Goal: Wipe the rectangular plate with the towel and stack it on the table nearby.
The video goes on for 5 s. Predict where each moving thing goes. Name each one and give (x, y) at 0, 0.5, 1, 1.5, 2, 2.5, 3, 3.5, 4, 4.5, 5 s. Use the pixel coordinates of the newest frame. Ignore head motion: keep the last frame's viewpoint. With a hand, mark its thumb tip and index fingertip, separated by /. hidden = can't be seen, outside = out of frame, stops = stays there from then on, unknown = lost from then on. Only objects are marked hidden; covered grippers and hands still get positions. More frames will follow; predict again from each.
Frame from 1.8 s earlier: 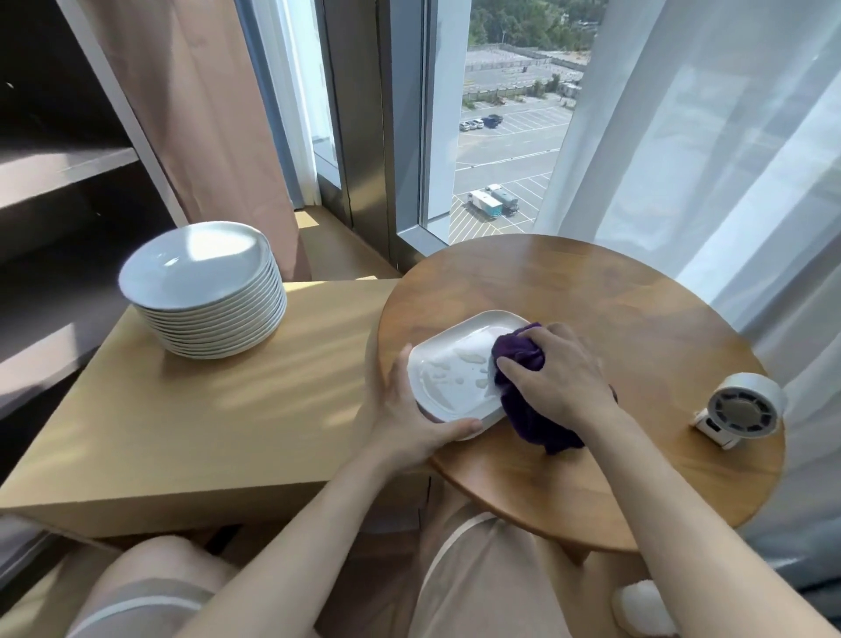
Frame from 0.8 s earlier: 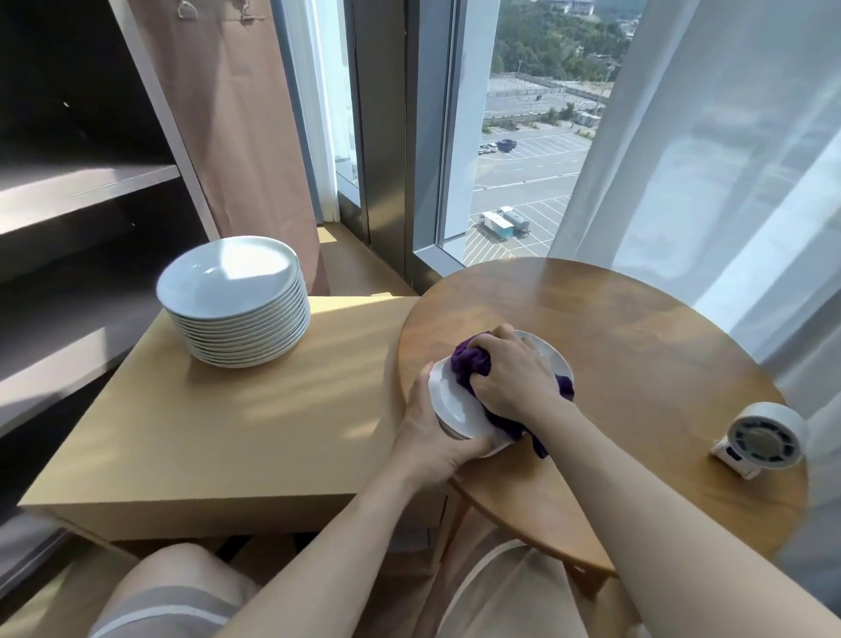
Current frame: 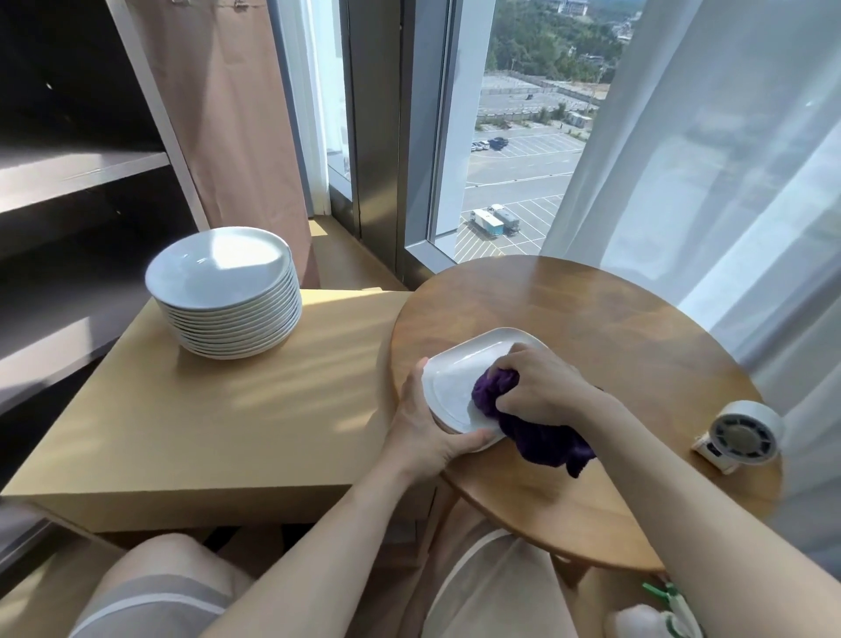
purple towel: (528, 421) (489, 398) (506, 389) (515, 373) (488, 403) (524, 363) (489, 388) (456, 390) (520, 392) (492, 364) (499, 401)
right hand: (507, 399)/(486, 384) (471, 365)/(471, 363) (538, 368)/(539, 366) (524, 294)/(518, 314) (481, 372)/(467, 373) (506, 339)/(524, 316) (479, 389)/(480, 350) (442, 403)/(431, 373) (507, 393)/(499, 363) (471, 365)/(481, 357) (486, 403)/(478, 375)

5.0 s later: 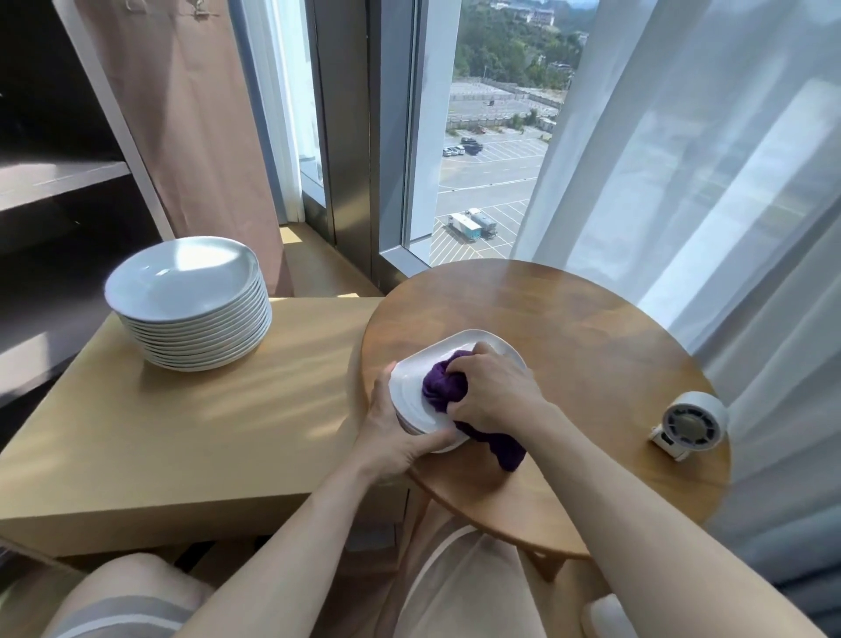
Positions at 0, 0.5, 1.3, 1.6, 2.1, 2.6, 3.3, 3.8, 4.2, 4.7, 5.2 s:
purple towel: (467, 401) (511, 408) (513, 401) (527, 384) (529, 379) (521, 387) (432, 401) (494, 395) (473, 362) (418, 380) (434, 409)
white rectangular plate: (456, 381) (459, 381) (457, 382) (456, 366) (452, 355) (440, 372) (441, 379) (440, 378) (438, 378) (444, 378) (454, 394)
left hand: (457, 440)/(409, 368) (452, 439)/(403, 354) (442, 426)/(436, 436) (426, 415)/(431, 412) (394, 334)/(406, 344) (381, 354)/(391, 378) (408, 395)/(382, 357) (410, 399)/(389, 359) (405, 397)/(388, 356) (400, 387)/(410, 380) (414, 377)/(404, 379)
right hand: (454, 403)/(447, 376) (496, 395)/(500, 366) (498, 378)/(505, 350) (515, 358)/(530, 334) (521, 353)/(536, 331) (509, 360)/(522, 338) (414, 407)/(426, 383) (472, 381)/(478, 358) (451, 346)/(462, 328) (401, 391)/(394, 360) (421, 424)/(420, 391)

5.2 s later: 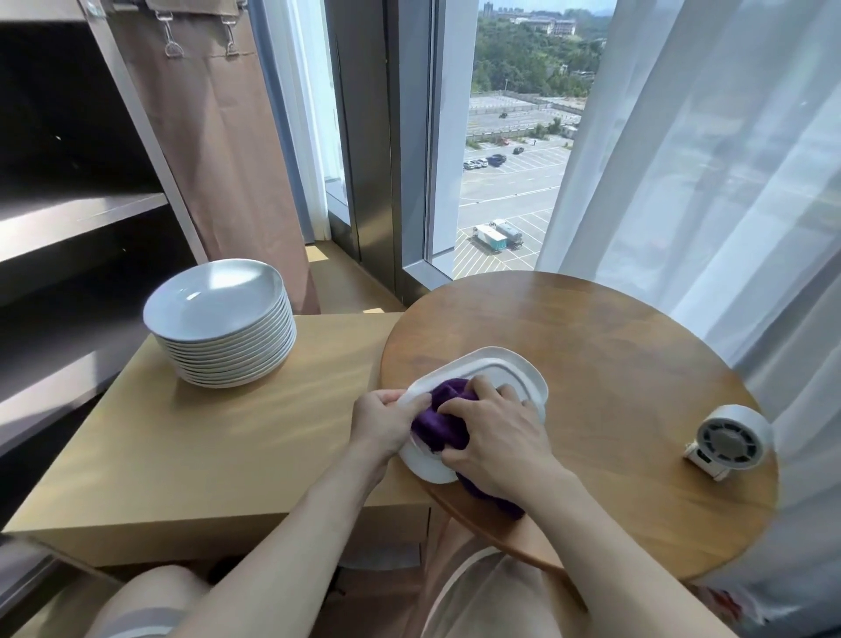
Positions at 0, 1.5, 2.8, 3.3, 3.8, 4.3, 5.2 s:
purple towel: (451, 428) (523, 405) (499, 408) (537, 410) (459, 439) (431, 427) (508, 403)
white rectangular plate: (472, 412) (466, 413) (460, 414) (461, 395) (445, 387) (453, 385) (461, 417)
left hand: (430, 394)/(421, 397) (420, 416)/(408, 400) (415, 417)/(398, 402) (416, 411)/(412, 404) (403, 375)/(417, 379) (403, 395)/(419, 395) (426, 421)/(428, 401)
right hand: (437, 443)/(437, 409) (496, 360)/(504, 366) (481, 381)/(495, 364) (534, 371)/(543, 354) (438, 431)/(445, 399) (412, 445)/(408, 403) (490, 385)/(494, 360)

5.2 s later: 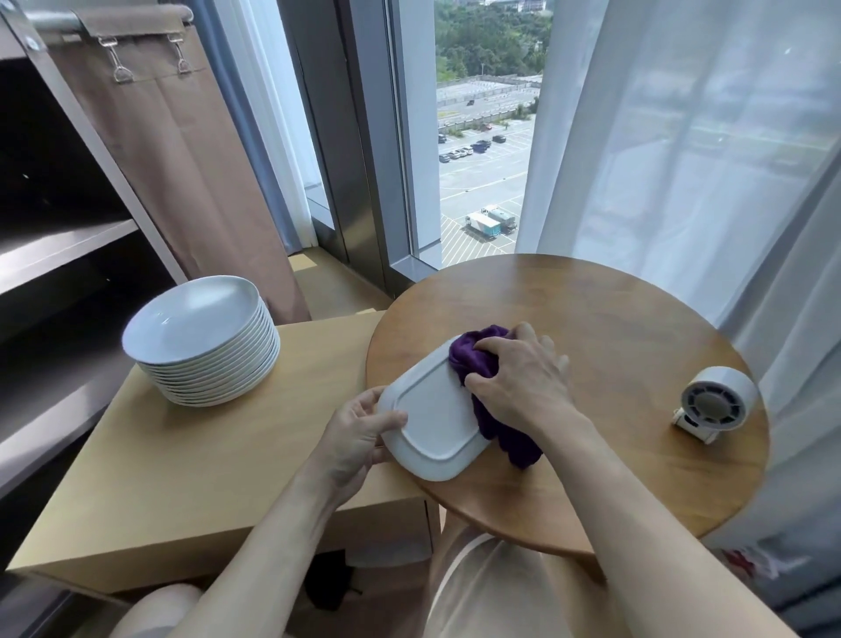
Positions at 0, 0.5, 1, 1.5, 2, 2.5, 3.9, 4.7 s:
purple towel: (489, 388) (457, 424) (521, 396) (442, 421) (437, 429) (437, 431) (499, 413) (452, 433)
white rectangular plate: (440, 408) (442, 418) (416, 386) (379, 378) (297, 394) (285, 438) (279, 440) (279, 440)
white rectangular plate: (451, 399) (451, 399) (451, 399) (451, 399) (451, 399) (451, 399) (451, 399) (431, 386)
left hand: (408, 415)/(409, 395) (410, 427)/(411, 408) (372, 409)/(375, 393) (340, 399)/(339, 385) (268, 438)/(269, 401) (243, 520)/(287, 471) (433, 445)/(376, 378) (451, 448)/(389, 374)
right hand: (468, 373)/(472, 348) (425, 406)/(418, 376) (504, 356)/(503, 335) (424, 412)/(412, 382) (419, 419)/(408, 383) (418, 419)/(409, 387) (477, 385)/(484, 372) (434, 418)/(411, 414)

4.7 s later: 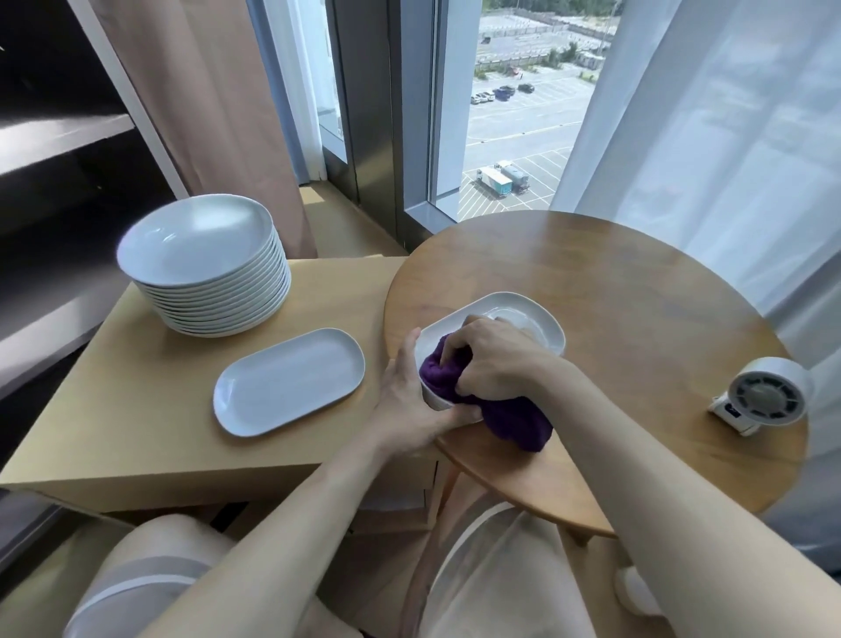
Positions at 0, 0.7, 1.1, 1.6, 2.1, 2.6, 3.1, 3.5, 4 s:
purple towel: (484, 397) (548, 345) (523, 403) (474, 379) (522, 351) (523, 405) (470, 388) (496, 362) (514, 388)
right hand: (465, 378)/(441, 372) (524, 325)/(516, 315) (499, 378)/(481, 375) (450, 349)/(429, 347) (514, 323)/(508, 315) (494, 385)/(471, 381) (451, 358)/(431, 354) (487, 326)/(479, 315) (504, 354)/(511, 343)

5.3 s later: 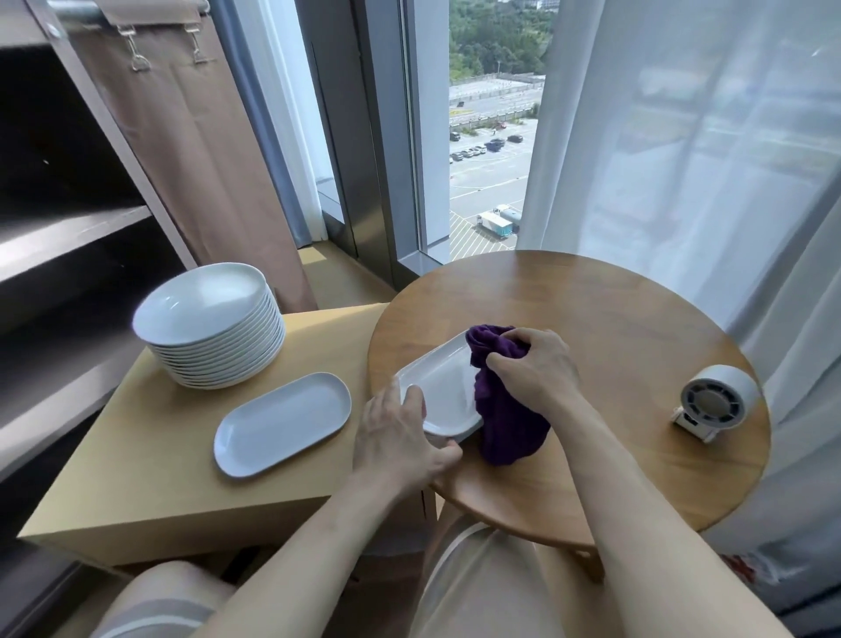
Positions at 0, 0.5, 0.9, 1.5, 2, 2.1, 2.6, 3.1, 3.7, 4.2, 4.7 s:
purple towel: (505, 397) (504, 389) (506, 362) (509, 362) (471, 393) (468, 394) (445, 396) (414, 401) (489, 387) (453, 431) (494, 404)
white rectangular plate: (452, 383) (448, 381) (450, 359) (437, 374) (430, 387) (429, 384) (434, 384) (435, 381) (437, 383) (447, 384) (437, 383)
left hand: (453, 441)/(418, 419) (436, 432)/(416, 427) (418, 374)/(424, 386) (387, 363)/(400, 375) (418, 391)/(398, 386) (435, 409)/(386, 369) (442, 433)/(387, 371) (444, 438)/(392, 379) (447, 433)/(392, 372) (437, 435)/(394, 368) (447, 435)/(388, 375)
right hand: (491, 356)/(488, 345) (490, 348)/(489, 336) (502, 318)/(506, 300) (511, 318)/(512, 304) (444, 353)/(457, 335) (434, 362)/(455, 336) (429, 387)/(426, 362) (400, 397)/(388, 381) (469, 361)/(472, 346) (430, 414)/(420, 387) (480, 380)/(481, 345)

